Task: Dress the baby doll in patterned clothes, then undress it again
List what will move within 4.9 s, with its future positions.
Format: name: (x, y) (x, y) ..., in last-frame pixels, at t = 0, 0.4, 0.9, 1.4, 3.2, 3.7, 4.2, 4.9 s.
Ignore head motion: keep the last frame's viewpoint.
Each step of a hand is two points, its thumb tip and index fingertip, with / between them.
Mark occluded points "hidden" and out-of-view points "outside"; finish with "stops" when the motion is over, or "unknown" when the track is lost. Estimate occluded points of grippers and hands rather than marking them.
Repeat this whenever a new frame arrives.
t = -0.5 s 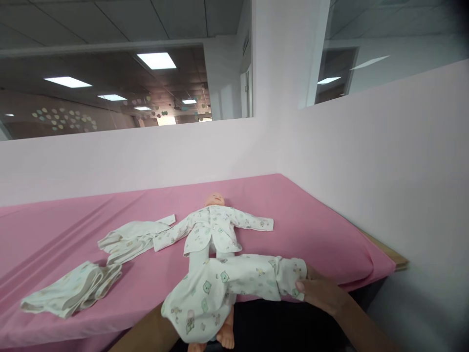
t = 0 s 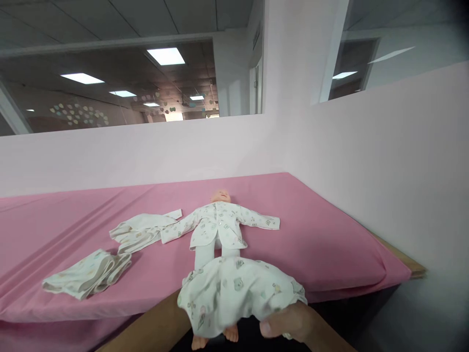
white patterned baby pants: (231, 286) (232, 291) (235, 299) (231, 311) hidden hidden (252, 315) (255, 303)

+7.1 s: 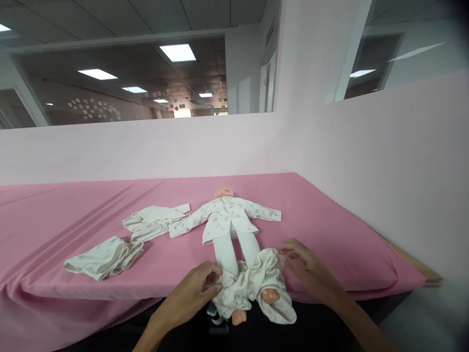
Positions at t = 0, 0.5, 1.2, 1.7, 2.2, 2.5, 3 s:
white patterned baby pants: (249, 283) (245, 288) (244, 271) (243, 265) (241, 260) stops
left hand: (219, 281)/(220, 282) (223, 272)/(223, 275) (219, 243)/(213, 244) (216, 233)/(219, 228) (208, 229)/(212, 225) (210, 242)/(213, 233) (206, 233)/(206, 234)
right hand: (281, 255)/(276, 254) (253, 274)/(243, 269) (252, 241)/(257, 243) (253, 229)/(247, 219) (252, 224)/(248, 223) (257, 238)/(250, 237) (253, 224)/(247, 224)

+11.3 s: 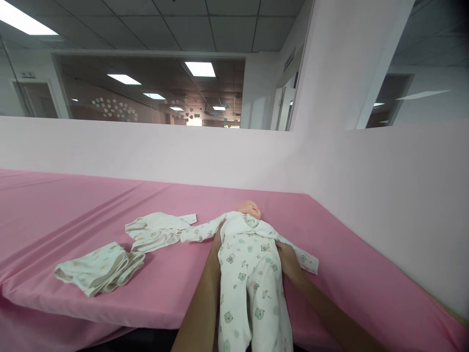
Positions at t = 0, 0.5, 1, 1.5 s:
right hand: (270, 246)/(267, 253) (273, 241)/(273, 228) (282, 244)/(280, 244) (280, 252)/(277, 248)

